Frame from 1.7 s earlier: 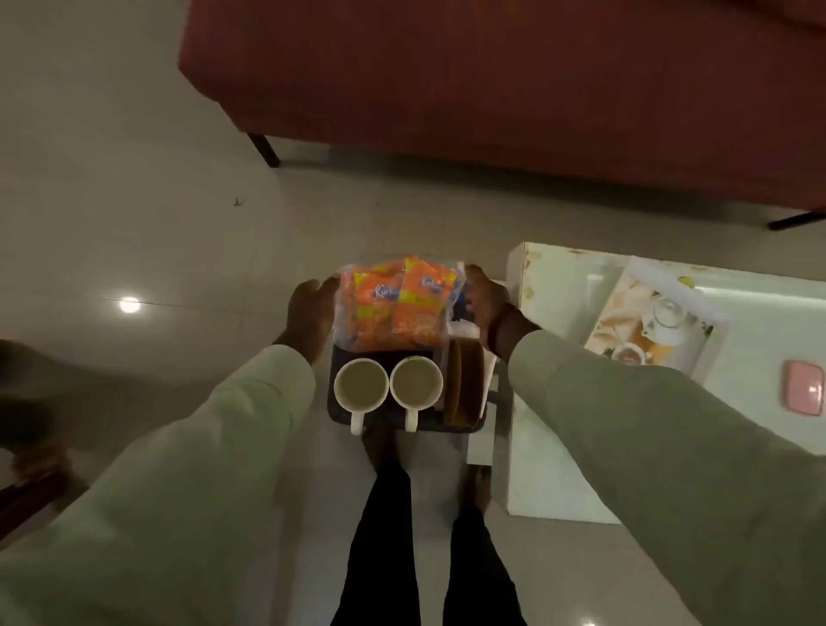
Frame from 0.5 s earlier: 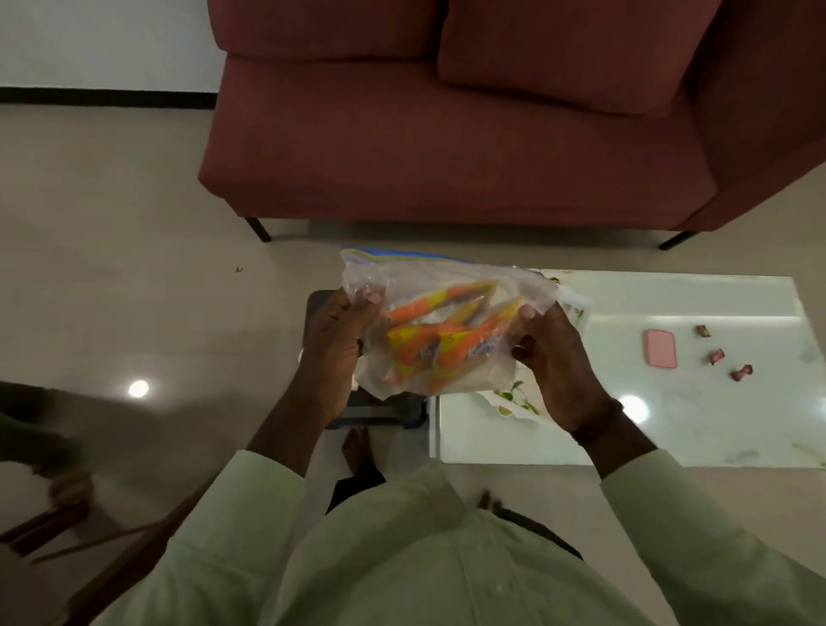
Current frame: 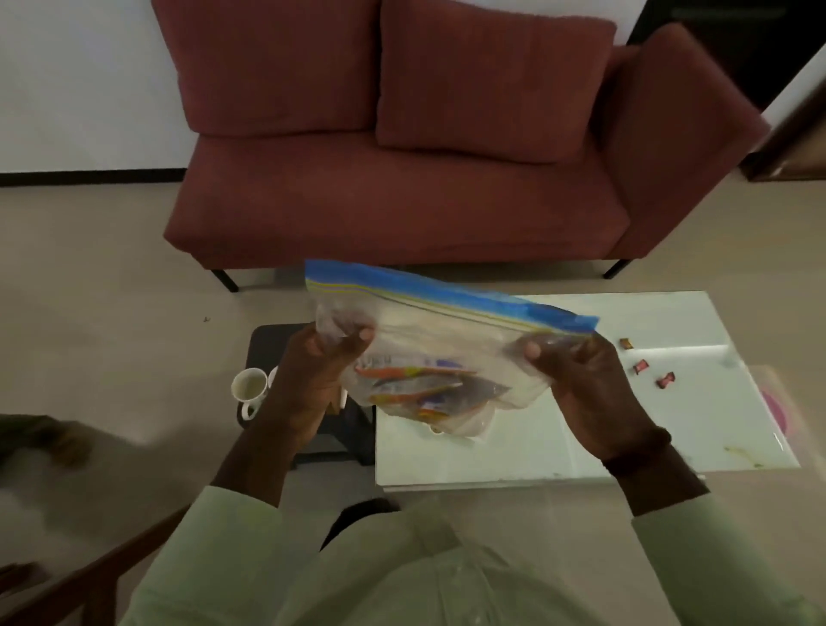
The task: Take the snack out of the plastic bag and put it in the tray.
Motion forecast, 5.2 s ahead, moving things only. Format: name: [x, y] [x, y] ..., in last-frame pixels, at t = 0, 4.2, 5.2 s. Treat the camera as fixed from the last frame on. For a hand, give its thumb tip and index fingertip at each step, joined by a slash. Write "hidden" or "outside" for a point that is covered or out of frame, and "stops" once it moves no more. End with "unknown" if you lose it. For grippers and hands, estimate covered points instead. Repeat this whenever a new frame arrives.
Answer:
clear zip bag with blue seal: [441, 346] [459, 398] [450, 407]
orange Kurkure snack packet: hidden [564, 264] [472, 339]
orange Kurkure snack packet: hidden [538, 251] [485, 362]
orange Kurkure snack packet: hidden [569, 316] [452, 369]
left hand: [366, 332]/[371, 322] [428, 391]/[437, 382] [404, 409]/[411, 398]
right hand: [525, 339]/[514, 321] [577, 294]/[561, 260] [488, 342]/[505, 340]

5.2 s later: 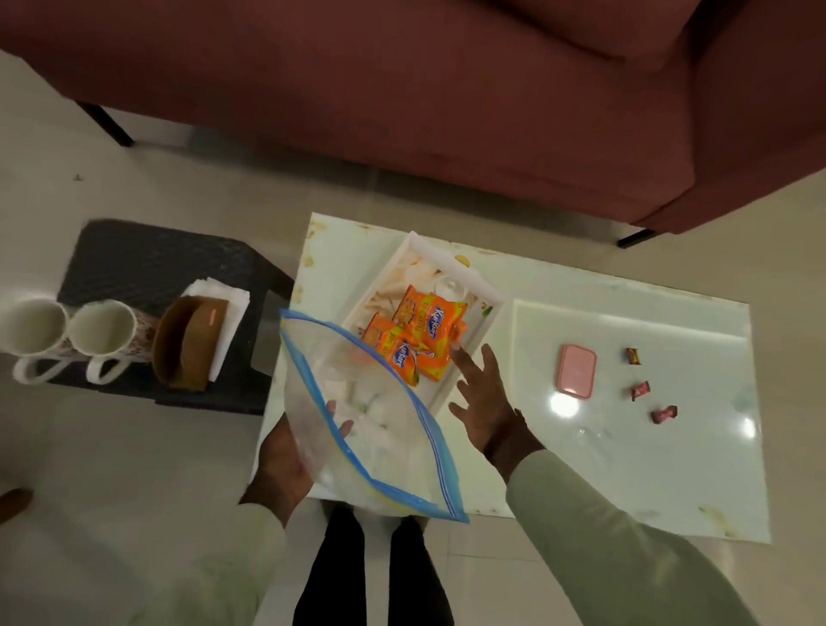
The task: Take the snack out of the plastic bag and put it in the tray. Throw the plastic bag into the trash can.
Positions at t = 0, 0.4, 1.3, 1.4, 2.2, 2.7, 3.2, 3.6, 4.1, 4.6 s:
clear zip bag with blue seal: [370, 416] [392, 463] outside outside outside outside outside [752, 460] [744, 457] [744, 457]
left hand: [298, 409]/[313, 394] [315, 423]/[346, 419] outside outside outside outside outside [746, 453]/[742, 439] [769, 460]/[764, 441] outside

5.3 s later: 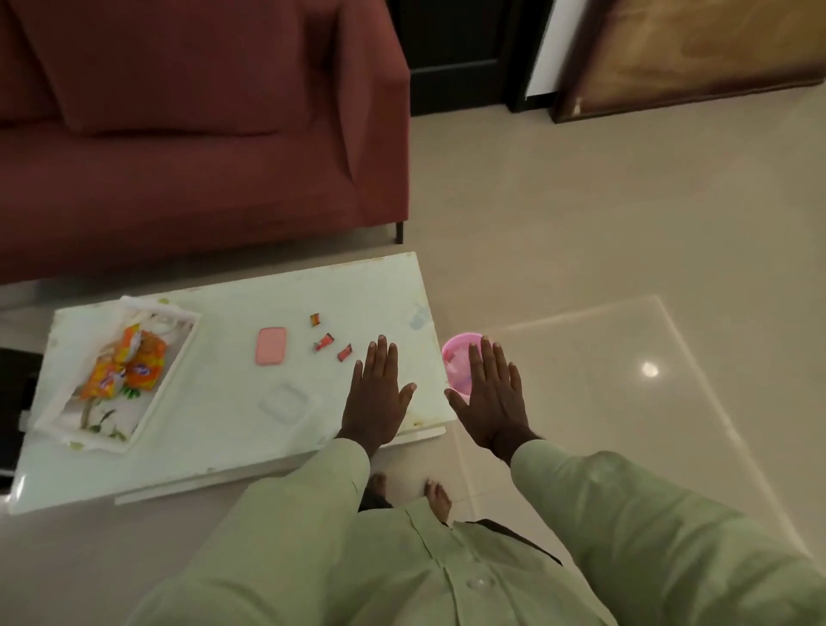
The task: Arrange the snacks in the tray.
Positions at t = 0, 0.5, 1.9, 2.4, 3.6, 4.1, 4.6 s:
orange Kurkure snack packet: [128, 345] [128, 345] [128, 345] [128, 345] [120, 315] stops
orange Kurkure snack packet: [147, 360] [147, 360] [147, 360] [147, 360] [147, 360] [159, 364] [149, 341]
left hand: [412, 382]/[390, 345] [261, 422]/[230, 389] [5, 400]/[17, 394] [58, 347]/[72, 344] [103, 341]/[108, 353] [151, 327]/[162, 325] [126, 322]/[128, 325]
right hand: [449, 389]/[477, 343] [303, 410]/[325, 356] [76, 390]/[118, 351] [88, 356]/[114, 347] [127, 298]/[144, 287] [137, 396]/[125, 402] [154, 346]/[147, 354]

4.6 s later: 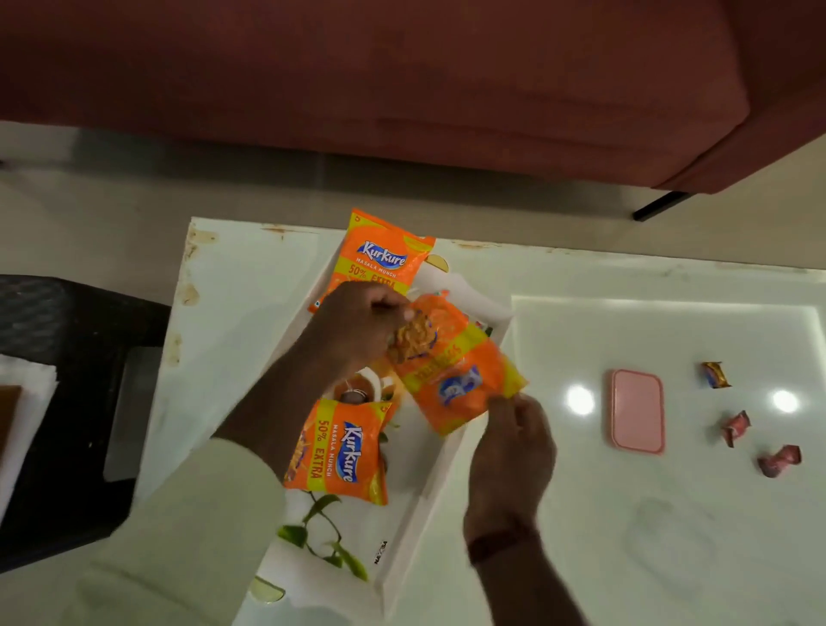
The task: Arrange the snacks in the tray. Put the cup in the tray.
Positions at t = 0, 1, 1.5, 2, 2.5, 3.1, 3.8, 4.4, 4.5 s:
orange Kurkure snack packet: [448, 363] [469, 304] stops
orange Kurkure snack packet: [338, 449] [338, 449] [356, 396] [395, 331] [402, 331] stops
left hand: [415, 309]/[416, 316] [322, 355]/[329, 371] [323, 433]/[331, 441] [380, 377]/[389, 387] [352, 484]/[330, 428] outside unknown
right hand: [493, 393]/[485, 415] [438, 417]/[446, 411] [386, 369]/[386, 381] [411, 285]/[418, 272] [458, 450]/[511, 384] unknown

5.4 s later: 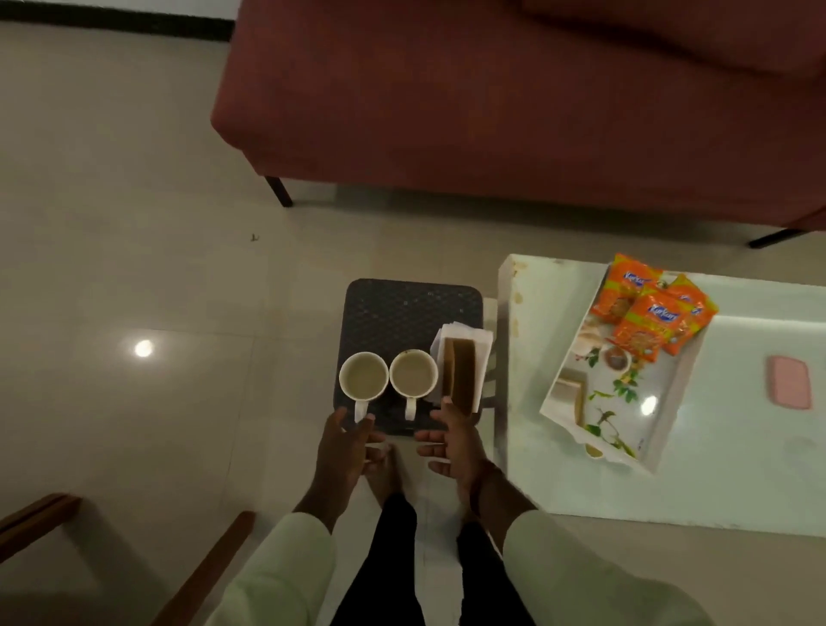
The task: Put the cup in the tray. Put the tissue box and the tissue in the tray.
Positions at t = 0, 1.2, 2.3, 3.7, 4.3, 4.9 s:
white mug with red floral pattern: [364, 378] [518, 299] [616, 343] stops
white mug with red floral pattern: [413, 376] [609, 322] [666, 373] stops
brown tissue holder: [458, 373] [458, 373] [458, 373] [457, 378] [463, 372] [601, 404]
left hand: [371, 414]/[357, 409] [524, 349]/[530, 377] [615, 373]/[622, 388] [440, 357]/[468, 331] [459, 347]/[475, 333] [590, 411]/[593, 377]
right hand: [443, 397]/[427, 410] [607, 363]/[583, 386] [658, 399]/[644, 407] [432, 391]/[491, 372] [458, 396]/[489, 384] [637, 430]/[656, 400]

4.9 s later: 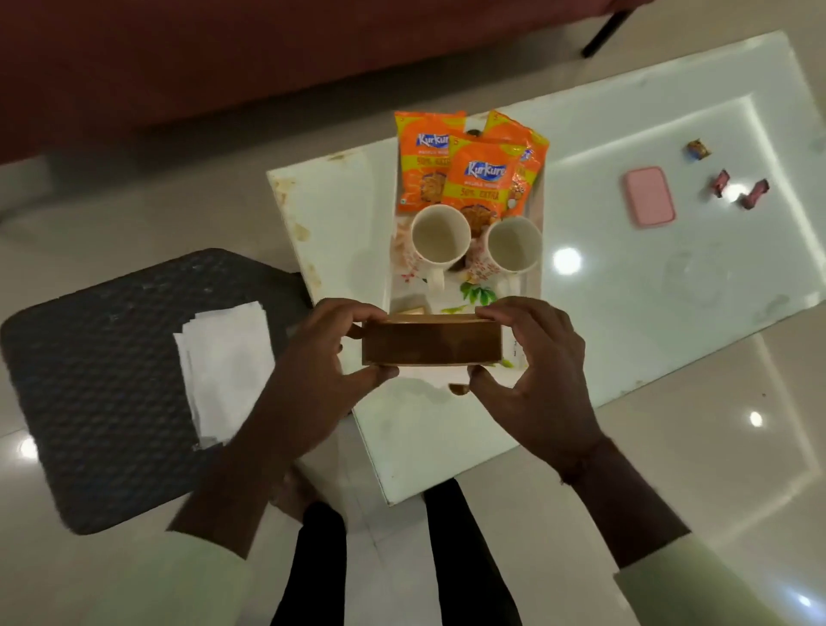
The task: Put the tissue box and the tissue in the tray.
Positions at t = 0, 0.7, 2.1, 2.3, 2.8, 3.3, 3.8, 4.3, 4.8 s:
brown tissue holder: [431, 341] [462, 337] stops
stack of white tissues: [228, 372] [228, 372] [228, 372] [233, 369] [236, 358] [352, 365] [487, 366] [477, 356] [466, 342]
left hand: [400, 371]/[386, 318] [444, 352]/[434, 312] [207, 381]/[159, 362] [220, 375]/[174, 365] [257, 373]/[220, 364] [367, 370]/[362, 359] [445, 333]/[441, 322] [431, 328]/[422, 330] [411, 318]/[412, 328]
right hand: [470, 369]/[483, 311] [503, 360]/[507, 320] [243, 376]/[295, 336] [247, 376]/[277, 362] [275, 374]/[281, 370] [365, 408]/[372, 391] [528, 374]/[531, 358] [523, 328]/[520, 330] [529, 330]/[523, 333]

